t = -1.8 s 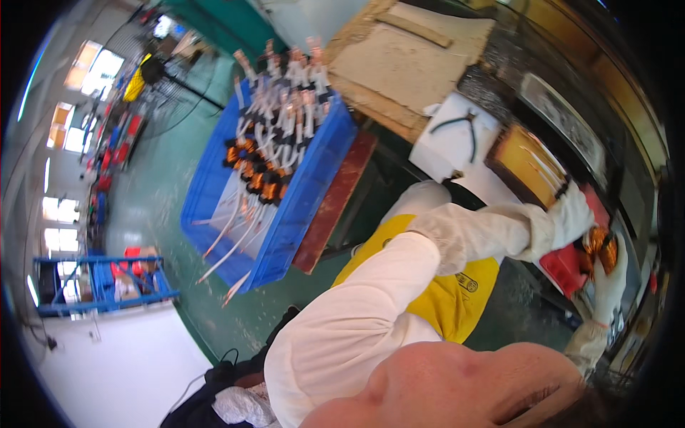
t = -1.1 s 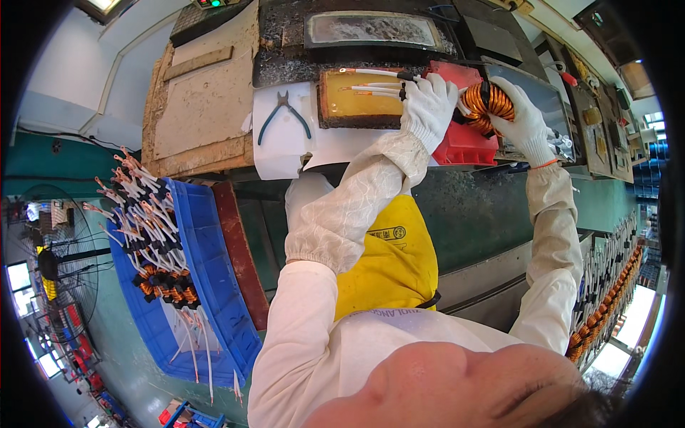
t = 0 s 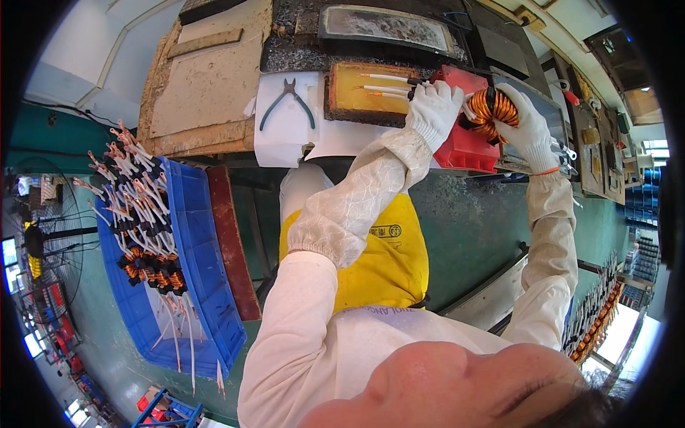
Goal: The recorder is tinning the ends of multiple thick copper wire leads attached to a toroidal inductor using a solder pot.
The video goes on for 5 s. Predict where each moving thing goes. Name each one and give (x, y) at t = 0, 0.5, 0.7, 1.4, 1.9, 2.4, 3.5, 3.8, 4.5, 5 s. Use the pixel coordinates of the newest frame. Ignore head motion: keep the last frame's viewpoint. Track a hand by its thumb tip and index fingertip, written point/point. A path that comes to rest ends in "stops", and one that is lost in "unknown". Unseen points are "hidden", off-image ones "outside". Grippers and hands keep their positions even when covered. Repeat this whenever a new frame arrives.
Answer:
toroidal copper inductor with white leads: (490, 112) (489, 113) (487, 112) (484, 114) (487, 109) (488, 97) (475, 84) (476, 88) stops
left hand: (448, 102)/(448, 95) (446, 104)/(448, 96) (445, 104)/(448, 95) (443, 99)/(446, 93) (437, 110)/(442, 98) (458, 80)/(464, 76) (460, 80)/(465, 66) (457, 77)/(461, 70) (463, 74)/(464, 73) (463, 75)/(465, 72)

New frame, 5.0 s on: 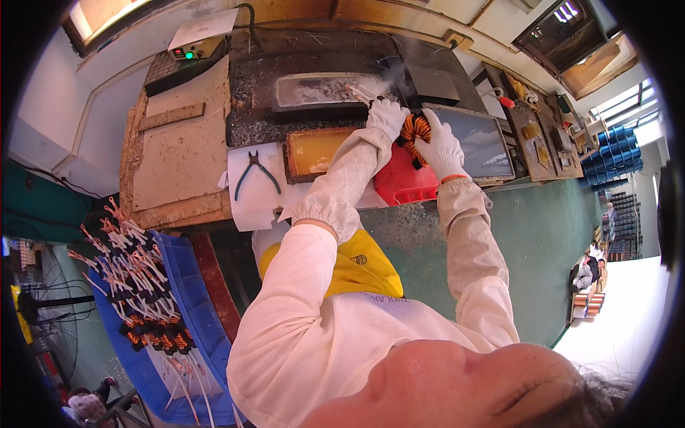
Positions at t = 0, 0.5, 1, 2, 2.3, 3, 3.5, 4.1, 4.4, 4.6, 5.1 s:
toroidal copper inductor with white leads: (414, 133) (415, 131) (414, 132) (415, 131) (418, 138) (420, 142) (427, 146) stops
left hand: (399, 119)/(401, 115) (398, 121)/(400, 116) (398, 121)/(401, 115) (398, 120)/(399, 117) (403, 124)/(404, 120) (399, 172)/(402, 158) (396, 199)/(405, 184) unknown
right hand: (419, 141)/(428, 112) (419, 138)/(425, 109) (418, 139)/(425, 109) (419, 140)/(426, 110) (422, 148)/(432, 119) (422, 149)/(436, 124) (422, 157)/(448, 143) (415, 161)/(443, 150) stops

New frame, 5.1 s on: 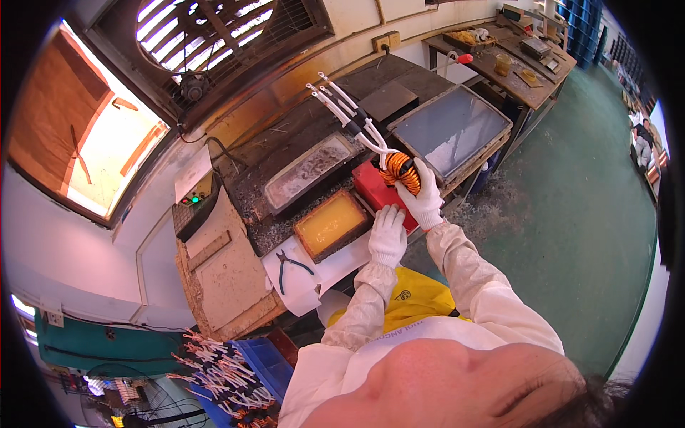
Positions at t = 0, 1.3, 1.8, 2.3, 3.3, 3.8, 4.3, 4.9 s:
toroidal copper inductor with white leads: (399, 170) (400, 188) (400, 182) (395, 169) (376, 165) (376, 165) (376, 167) (390, 167)
left hand: (403, 229)/(402, 211) (399, 240)/(399, 224) (398, 235)/(399, 219) (374, 174)/(374, 153) (348, 161)/(348, 160) (350, 164)/(350, 163) (352, 163)/(351, 163) (362, 159)/(361, 158)
right hand: (400, 186)/(416, 161) (397, 205)/(412, 185) (397, 199)/(414, 178) (400, 186)/(406, 154) (383, 171)/(369, 144) (381, 171)/(366, 145) (381, 170)/(367, 144) (397, 173)/(389, 145)

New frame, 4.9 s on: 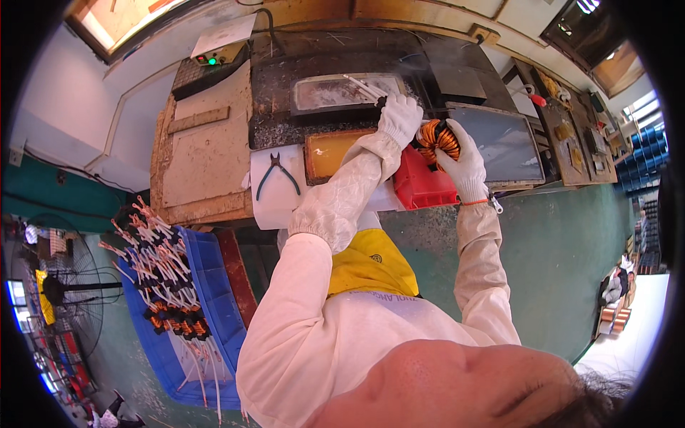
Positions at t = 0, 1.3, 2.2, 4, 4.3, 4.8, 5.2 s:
toroidal copper inductor with white leads: (436, 141) (441, 151) (446, 153) (445, 154) (444, 154) (452, 151) (454, 150)
left hand: (412, 116)/(411, 113) (429, 108)/(431, 107) (431, 96)/(444, 84) (425, 158)/(448, 139) (269, 202)/(256, 176) (211, 274)/(191, 275) (210, 275)/(202, 279)
right hand: (441, 151)/(452, 123) (433, 166)/(463, 155) (433, 165)/(462, 155) (434, 164)/(464, 156) (434, 163)/(464, 156) (448, 158)/(476, 150) (450, 155)/(477, 149)

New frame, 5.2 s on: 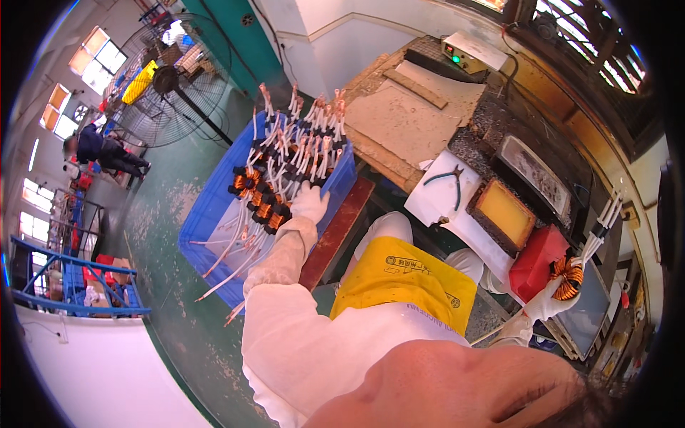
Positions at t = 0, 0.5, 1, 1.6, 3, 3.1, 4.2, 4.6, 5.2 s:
left hand: (329, 195)/(317, 191) (321, 194)/(312, 188) (319, 190)/(309, 185) (361, 177)/(351, 159) (551, 272)/(568, 268) (497, 226)/(508, 219) (321, 215)/(317, 207) (319, 216)/(315, 207) (318, 216)/(310, 201)

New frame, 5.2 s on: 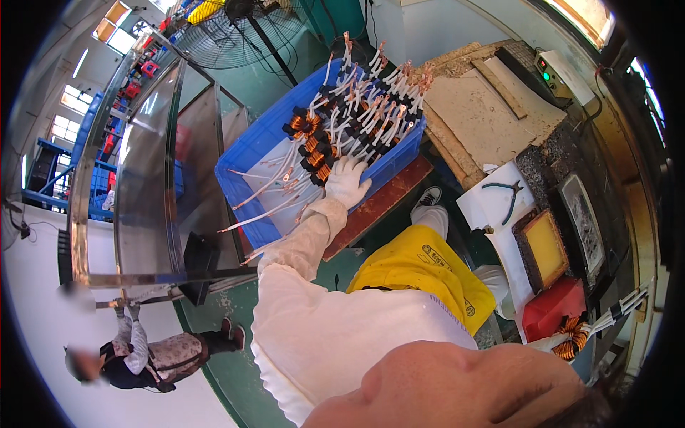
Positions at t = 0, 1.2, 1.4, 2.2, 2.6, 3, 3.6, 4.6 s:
toroidal copper inductor with white leads: (570, 336) (570, 313) (569, 313) (565, 297) (564, 289) (562, 301) stops
stainless steel shelf cart: (155, 177) (155, 177) (155, 177) (267, 407) outside outside outside outside
left hand: (369, 183)/(366, 164) (569, 300)/(584, 279) (566, 300)/(582, 279) (569, 296)/(582, 273) (567, 288)/(581, 270) (565, 297)/(579, 278) (563, 297)/(578, 277) (565, 293)/(578, 273)
right hand: (569, 333)/(576, 351) (558, 320)/(569, 336) (558, 324)/(568, 339) outside outside outside outside outside

